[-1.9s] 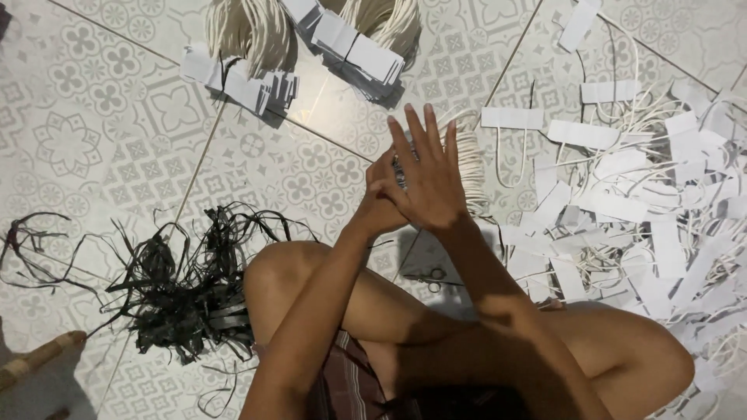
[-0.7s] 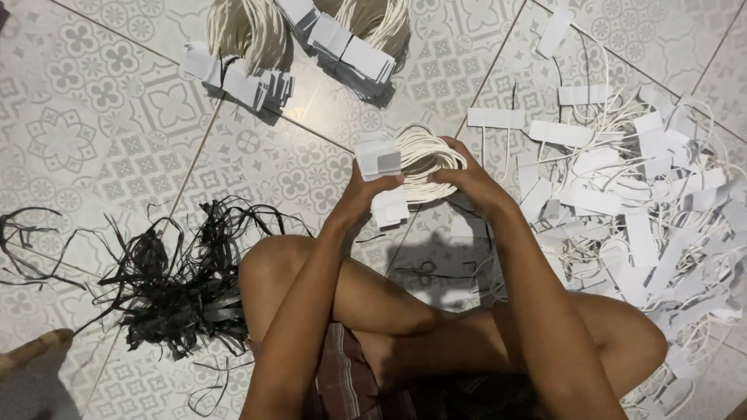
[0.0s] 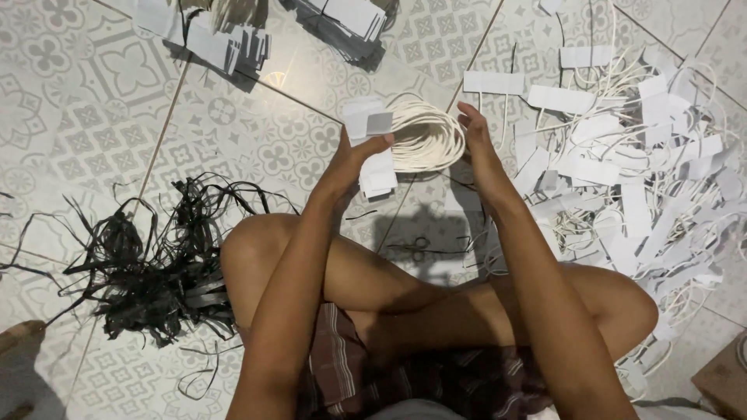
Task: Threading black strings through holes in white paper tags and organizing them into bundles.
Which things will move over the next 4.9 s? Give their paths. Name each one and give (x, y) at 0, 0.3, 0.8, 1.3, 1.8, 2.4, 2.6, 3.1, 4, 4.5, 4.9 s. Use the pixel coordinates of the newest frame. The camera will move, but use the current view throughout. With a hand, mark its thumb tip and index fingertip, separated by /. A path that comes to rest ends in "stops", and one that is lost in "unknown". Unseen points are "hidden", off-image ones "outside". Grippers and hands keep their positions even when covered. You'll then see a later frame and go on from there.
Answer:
bundle of white paper tags with cord loops: (400, 140) (391, 137) (391, 132) (390, 130) (396, 132) stops
black string: hidden (470, 187) (467, 194) (458, 198) (464, 194) (461, 215) (457, 214) (450, 210) (436, 214) (432, 214) (430, 209)
left hand: (389, 140)/(360, 118) (389, 130)/(359, 120) (397, 134)/(367, 126) (383, 129)/(329, 100) (376, 123)/(322, 90) (431, 202)/(436, 198) (448, 224)/(447, 195) (439, 218)/(442, 200) (431, 212)/(434, 210) (431, 214)/(430, 218) (426, 210)/(428, 212)
right hand: (482, 115)/(460, 105) (477, 204)/(485, 197) (477, 209)/(474, 206) (465, 210)/(465, 204) (470, 195)/(466, 191) (464, 204)/(463, 197) (457, 217)/(455, 207) (452, 218)/(447, 206) (445, 211)/(440, 197) stops

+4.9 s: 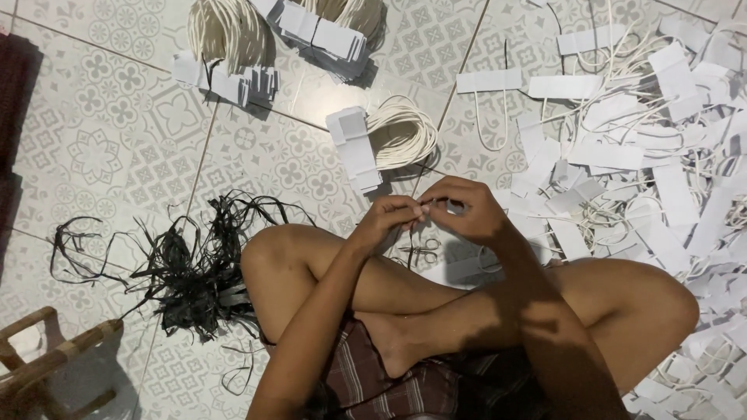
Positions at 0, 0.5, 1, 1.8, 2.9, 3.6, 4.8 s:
black string: (418, 210) (421, 201) (423, 203) (429, 193) (383, 182) (364, 157) (329, 161)
left hand: (417, 212)/(420, 214) (421, 207)/(419, 195) (417, 204)/(415, 197) (419, 198)/(416, 195) (313, 192)/(312, 190) (293, 167)/(293, 170) (392, 189)/(379, 155)
right hand: (426, 209)/(422, 202) (429, 202)/(428, 197) (432, 200)/(429, 195) (440, 191)/(440, 183) (451, 180)/(452, 173) (439, 152)/(439, 150) (379, 169)/(372, 162)

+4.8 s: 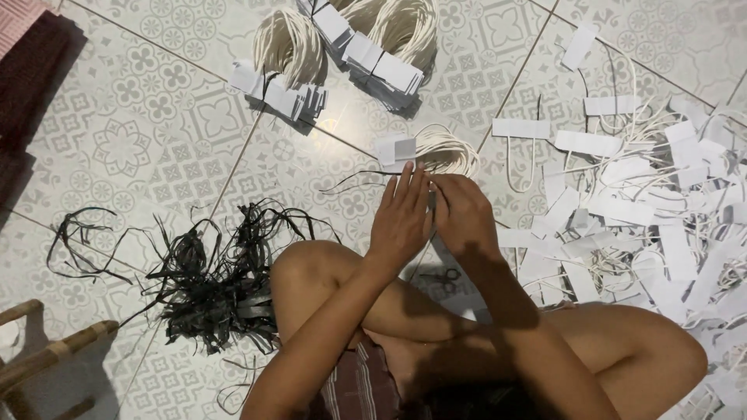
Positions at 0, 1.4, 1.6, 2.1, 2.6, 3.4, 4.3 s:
bundle of white paper tags with cord loops: (423, 154) (426, 159) (429, 162) (429, 178) (434, 201) (438, 208) (441, 213)
black string: (379, 173) (385, 168) (380, 163) hidden hidden (390, 245) hidden
left hand: (432, 207)/(427, 173) (386, 168)/(385, 167) (387, 169)/(388, 167) (391, 177)/(393, 159) (396, 186)/(410, 178) (411, 190)/(418, 184) (416, 187)/(419, 187)
right hand: (435, 186)/(428, 178) (375, 167)/(420, 176) (374, 171)/(421, 177) (376, 216)/(418, 177) (376, 229)/(419, 201) (399, 256)/(420, 219) (388, 249)/(416, 212)

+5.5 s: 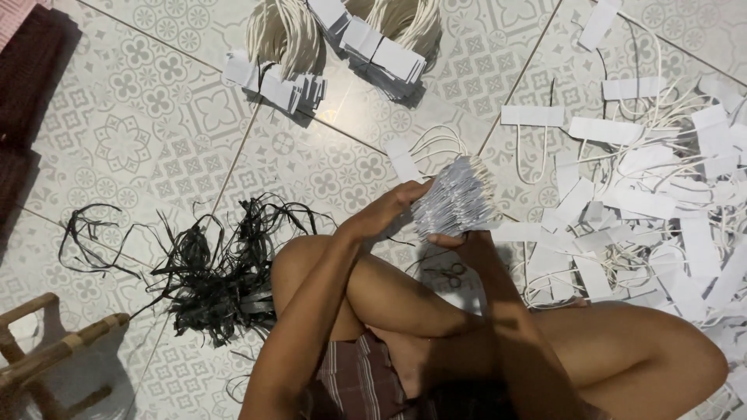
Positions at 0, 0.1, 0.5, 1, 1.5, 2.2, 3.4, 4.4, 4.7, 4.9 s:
bundle of white paper tags with cord loops: (455, 201) (458, 200) (457, 200) (452, 191) (414, 166) (349, 145) (355, 144) (399, 132) (399, 137) (407, 138)
black string: hidden (442, 258) (456, 260) (438, 255) (439, 200) (478, 213) (438, 147) stops
small bunch of white tags with cord loops: (418, 152) (418, 152) (418, 152) (418, 152) (418, 152) (418, 152) (410, 185) (313, 96) (316, 112) (318, 114)
left hand: (404, 194)/(446, 184) (413, 211)/(439, 186) (438, 263)/(441, 180) (444, 232)/(427, 166) (420, 186)/(374, 153) (348, 154)/(347, 153) (357, 152)/(344, 150) (379, 165)/(349, 139) (398, 157)/(356, 134) (399, 159)/(362, 128)
right hand: (437, 242)/(447, 212) (443, 238)/(450, 215) (441, 233)/(447, 209) (429, 236)/(441, 205) (428, 226)/(439, 198) (497, 165)/(499, 162) (462, 162)/(463, 169) (364, 165)/(399, 103) (363, 154)/(403, 97) (366, 158)/(414, 82)

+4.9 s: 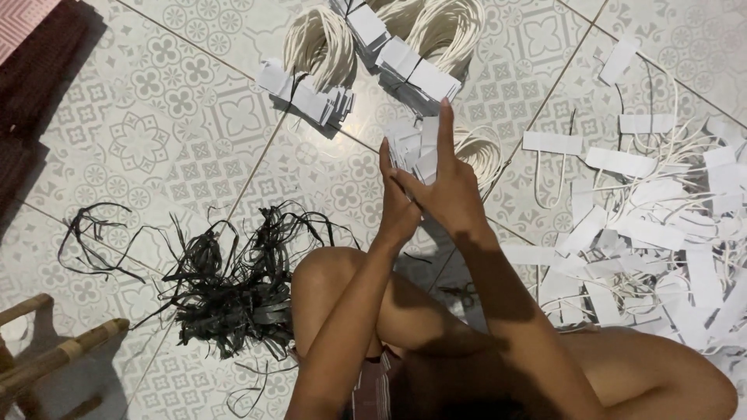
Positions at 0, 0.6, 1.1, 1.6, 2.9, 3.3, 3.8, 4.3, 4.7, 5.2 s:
bundle of white paper tags with cord loops: (432, 155) (445, 161) (438, 163) (435, 158) (428, 162) (434, 156) (430, 162) (390, 142) (392, 140) (396, 146)
black string: (496, 178) (496, 178) (496, 178) (496, 178) (496, 178) (496, 178) (496, 178) (481, 194) (459, 179) (445, 182)
left hand: (419, 175)/(382, 141) (422, 187)/(391, 149) (416, 180)/(388, 152) (420, 176)/(389, 152) (422, 177)/(389, 146) (425, 179)/(394, 148) (419, 175)/(396, 164) (360, 162)/(382, 146) (363, 161)/(384, 147) (373, 165)/(386, 155)
right hand: (392, 172)/(448, 103) (410, 183)/(431, 128) (414, 196)/(440, 140) (429, 191)/(432, 152) (435, 172)/(455, 134) (418, 164)/(428, 131) (430, 172)/(411, 131) (466, 240)/(459, 228) (417, 198)/(421, 198) (457, 194)/(457, 188)

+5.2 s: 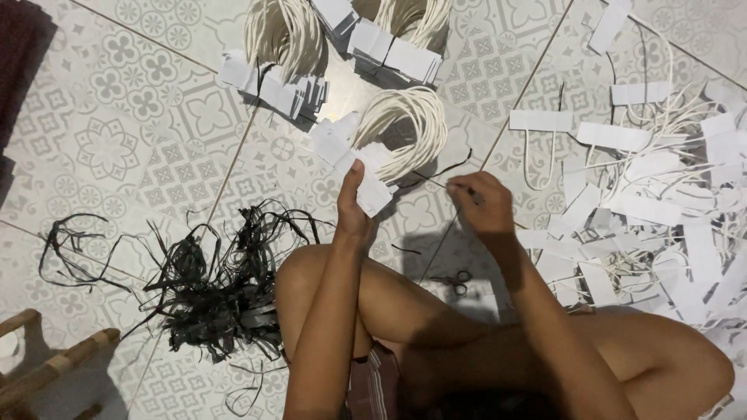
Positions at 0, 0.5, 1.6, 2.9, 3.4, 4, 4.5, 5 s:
bundle of white paper tags with cord loops: (379, 144) (428, 181) (436, 198) (488, 267) (483, 256) (484, 256) (494, 259) (494, 259)
black string: (434, 176) (434, 176) (443, 205) (491, 259) (498, 266) (487, 260) (470, 246) (470, 252)
left hand: (355, 166)/(371, 152) (438, 173)/(388, 157) (443, 202)/(405, 174) (507, 271)/(464, 237) (488, 267)/(453, 226) (481, 257)/(453, 219) (426, 239)/(433, 218) (421, 249)/(420, 240)
right hand: (448, 189)/(447, 182) (449, 181)/(452, 175) (451, 209)/(454, 212) (496, 273)/(487, 268) (483, 270)/(487, 267) (480, 255)/(477, 251) (478, 252)/(474, 245) (489, 262)/(481, 257)

